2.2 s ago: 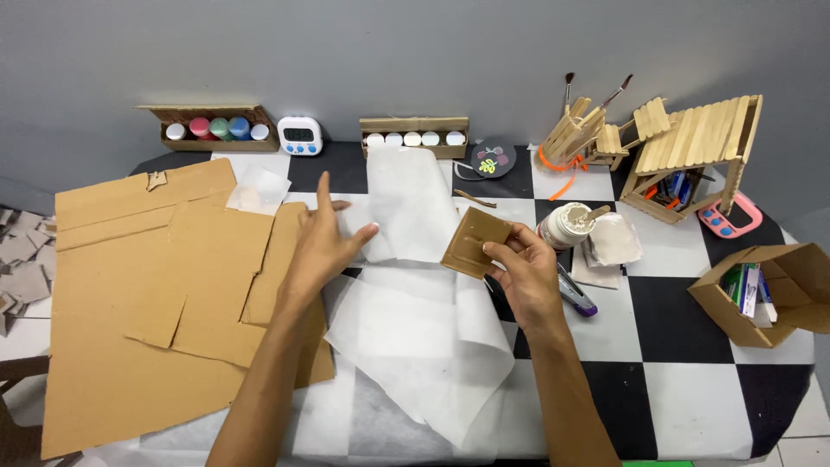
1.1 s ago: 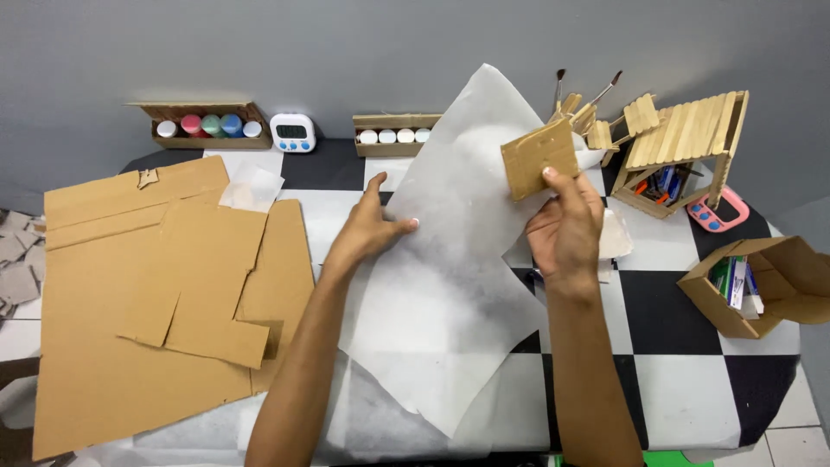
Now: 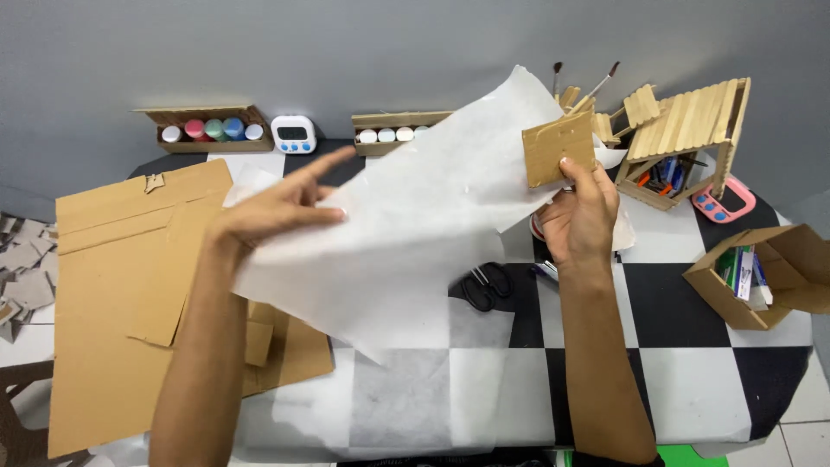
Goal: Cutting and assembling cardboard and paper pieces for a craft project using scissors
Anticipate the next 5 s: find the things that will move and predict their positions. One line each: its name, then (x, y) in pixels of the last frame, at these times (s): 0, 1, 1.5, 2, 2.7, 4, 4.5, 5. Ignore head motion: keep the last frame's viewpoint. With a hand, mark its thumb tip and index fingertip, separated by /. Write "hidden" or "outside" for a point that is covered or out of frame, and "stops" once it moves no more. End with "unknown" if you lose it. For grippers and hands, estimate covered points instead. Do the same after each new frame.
small cardboard square: (559, 149) (504, 210) (423, 272) (411, 296) (414, 290) (419, 281) (426, 256) (434, 253)
large white translucent sheet: (409, 221) (385, 255) (383, 245) (371, 242) (371, 242) (371, 242) (379, 216) (385, 222)
black-handled scissors: (479, 276) (479, 276) (479, 276) (479, 276) (485, 276) (436, 234) (477, 216) (486, 210)
left hand: (342, 220)/(355, 151) (357, 216)/(358, 182) (395, 252)/(390, 198) (410, 274)/(412, 247) (426, 289)/(418, 265) (429, 284)/(419, 253) (382, 263)/(386, 265) (393, 292)/(448, 298)
right hand: (564, 159)/(570, 151) (515, 216)/(524, 206) (438, 267)/(438, 245) (458, 273)/(459, 269) (500, 300)/(501, 269) (426, 279)/(442, 240) (442, 256)/(463, 221) (445, 249)/(469, 214)

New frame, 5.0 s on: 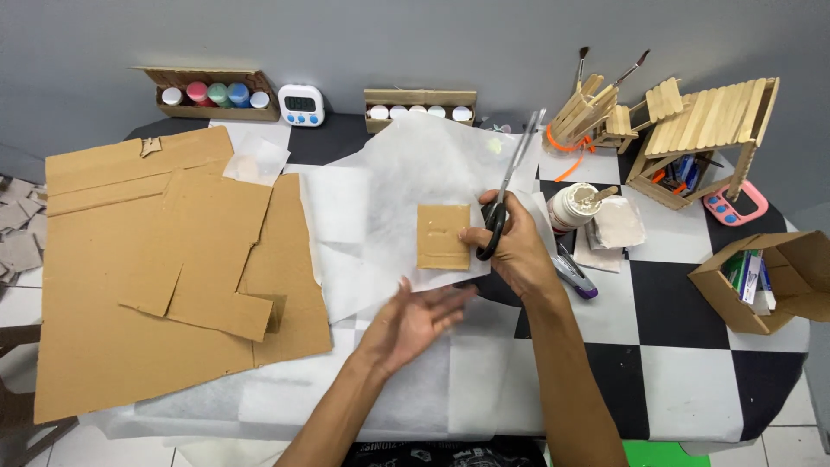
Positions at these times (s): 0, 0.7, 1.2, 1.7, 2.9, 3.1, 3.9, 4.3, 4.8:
small cardboard square: (444, 236) (444, 252) (447, 257) (440, 263) (416, 251) (415, 254) (427, 263) stops
large white translucent sheet: (396, 201) (392, 210) (396, 210) (395, 213) (374, 205) (372, 212) (386, 216) stops
black-handled scissors: (502, 195) (503, 209) (502, 211) (534, 225) (482, 209) (480, 210) (483, 229) (484, 228) (512, 227)
left hand: (401, 273)/(456, 282) (432, 271)/(414, 255) (433, 268)/(419, 253) (432, 271)/(412, 260) (408, 250)/(373, 234) (409, 263)/(365, 244) (420, 267)/(391, 247) (415, 273)/(392, 264) (414, 264)/(393, 257)
right hand: (456, 232)/(482, 198) (463, 245)/(485, 212) (463, 251)/(484, 217) (485, 256)/(511, 232) (436, 245)/(465, 215) (435, 246)/(463, 215) (434, 258)/(465, 232) (435, 257)/(463, 233) (466, 257)/(492, 231)

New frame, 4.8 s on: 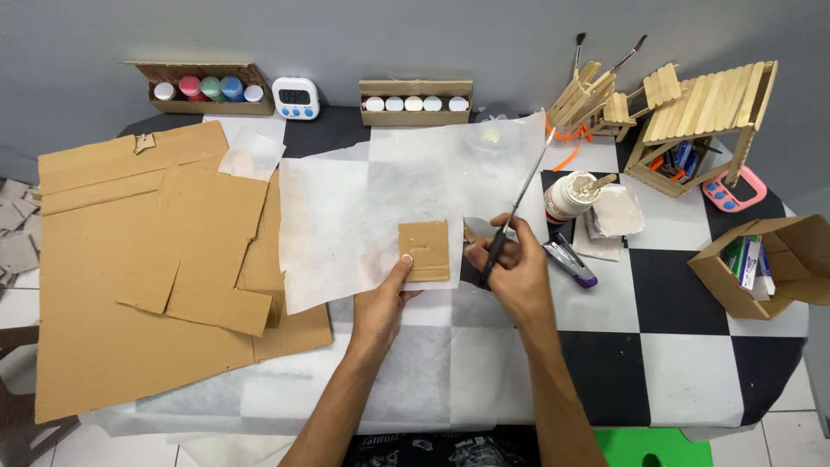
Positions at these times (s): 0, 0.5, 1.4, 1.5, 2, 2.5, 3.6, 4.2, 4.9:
small cardboard square: (424, 250) (430, 243) (429, 231) (427, 228) (420, 205) (427, 177) (389, 228) (408, 263) (409, 273)
large white translucent sheet: (383, 210) (384, 210) (387, 195) (385, 192) (376, 190) (353, 179) (348, 202) (352, 230) (347, 248)
black-handled scissors: (511, 217) (527, 236) (476, 287) (474, 308) (457, 307) (491, 216) (453, 267) (445, 255) (446, 256)
left hand: (413, 256)/(392, 250) (419, 253)/(396, 242) (413, 237)/(412, 236) (413, 234)/(415, 238) (404, 216)/(399, 207) (413, 189)/(384, 153) (378, 231)/(344, 227) (401, 271)/(366, 257) (390, 281)/(382, 263)
right hand: (465, 249)/(491, 222) (474, 257)/(493, 244) (491, 329)/(457, 308) (479, 344)/(461, 336) (454, 356)/(447, 334) (496, 232)/(469, 209) (444, 286)/(435, 292) (426, 266)/(426, 283) (439, 265)/(456, 290)

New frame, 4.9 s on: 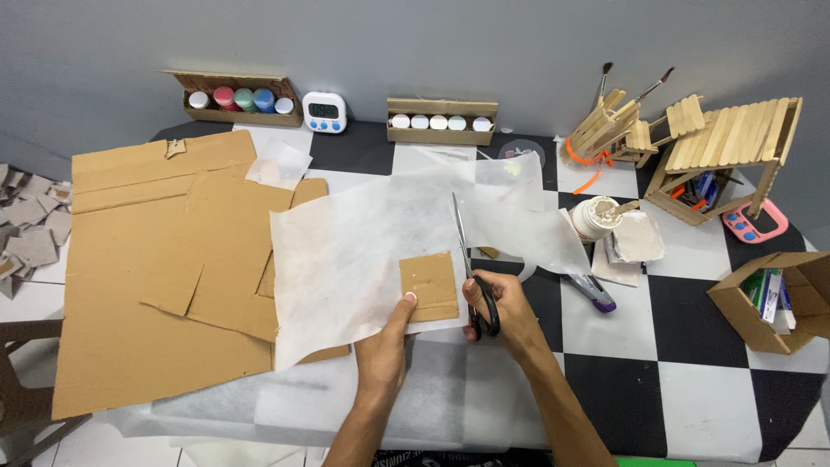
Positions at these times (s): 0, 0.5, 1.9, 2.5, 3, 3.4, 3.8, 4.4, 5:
small cardboard square: (429, 287) (429, 295) (426, 312) (431, 319) (341, 271) (396, 271) (404, 295) (402, 257) (404, 277)
large white translucent sheet: (370, 259) (365, 269) (357, 279) (361, 284) (314, 234) (354, 241) (357, 248) (389, 211) (405, 216)
black-handled scissors: (468, 272) (464, 267) (444, 234) (442, 219) (471, 215) (447, 244) (481, 228) (543, 231) (449, 234)
left hand: (411, 295)/(403, 276) (412, 302)/(401, 284) (408, 319)/(390, 285) (411, 323)/(404, 302) (323, 285)/(303, 264) (378, 282)/(367, 268) (384, 296)/(368, 274) (384, 255)/(368, 202) (396, 269)/(390, 224)
right hand: (462, 281)/(477, 306) (458, 270)/(474, 305) (434, 232)/(454, 263) (433, 216)/(462, 248) (471, 215)/(462, 238) (414, 279)/(433, 258) (453, 244)/(463, 240) (506, 237)/(501, 244) (414, 269)/(437, 238)

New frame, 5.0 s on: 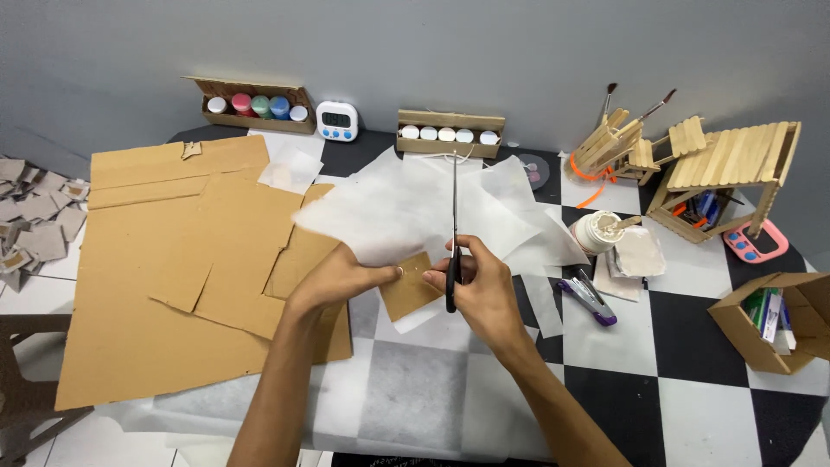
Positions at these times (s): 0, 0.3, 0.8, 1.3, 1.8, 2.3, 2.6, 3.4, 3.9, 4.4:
small cardboard square: (410, 284) (406, 275) (409, 273) (408, 271) (409, 288) (377, 268) (390, 282) (384, 277) (380, 284) (374, 273)
large white translucent sheet: (412, 224) (413, 217) (405, 224) (394, 219) (395, 227) (397, 222) (397, 217) (377, 224) (385, 230) (392, 230)
black-handled scissors: (455, 244) (453, 237) (449, 229) (446, 227) (432, 231) (449, 263) (443, 236) (413, 232) (424, 230) (470, 320)
left hand: (402, 276)/(398, 232) (400, 256)/(401, 257) (368, 235)/(402, 243) (357, 251)/(391, 245) (368, 253)/(397, 261) (385, 260)/(366, 233) (400, 280)/(388, 226) (319, 248)/(375, 237) (376, 264)/(383, 261) (362, 259)/(363, 250)
right hand: (420, 276)/(443, 247) (418, 265)/(440, 241) (422, 263)/(436, 235) (420, 262)/(430, 233) (419, 278)/(420, 245) (426, 296)/(433, 271) (411, 274)/(434, 236) (396, 269)/(407, 234) (400, 276)/(410, 233) (519, 352)/(473, 361)

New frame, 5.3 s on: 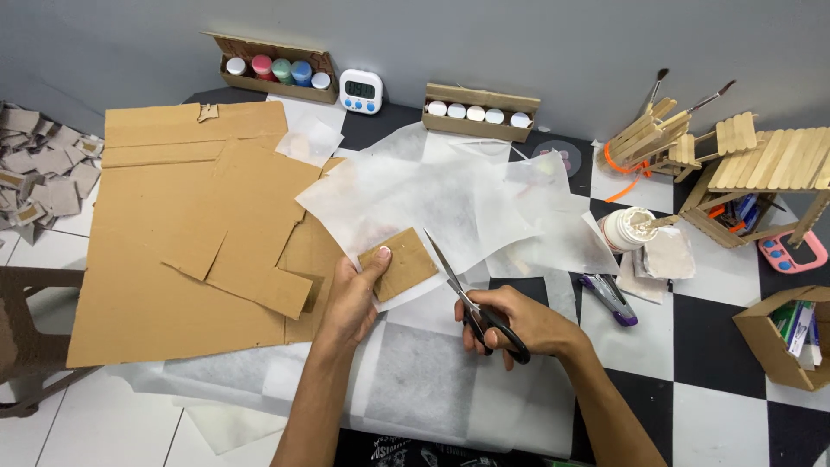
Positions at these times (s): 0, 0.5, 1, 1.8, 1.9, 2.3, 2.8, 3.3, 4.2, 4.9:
right hand: (478, 341)/(464, 333) (487, 336)/(463, 331) (487, 332)/(460, 331) (485, 328)/(464, 328) (486, 327)/(466, 327) (497, 335)/(464, 333) (497, 335)/(446, 323) (492, 331)/(471, 329) (501, 341)/(468, 331) (500, 346)/(454, 327)

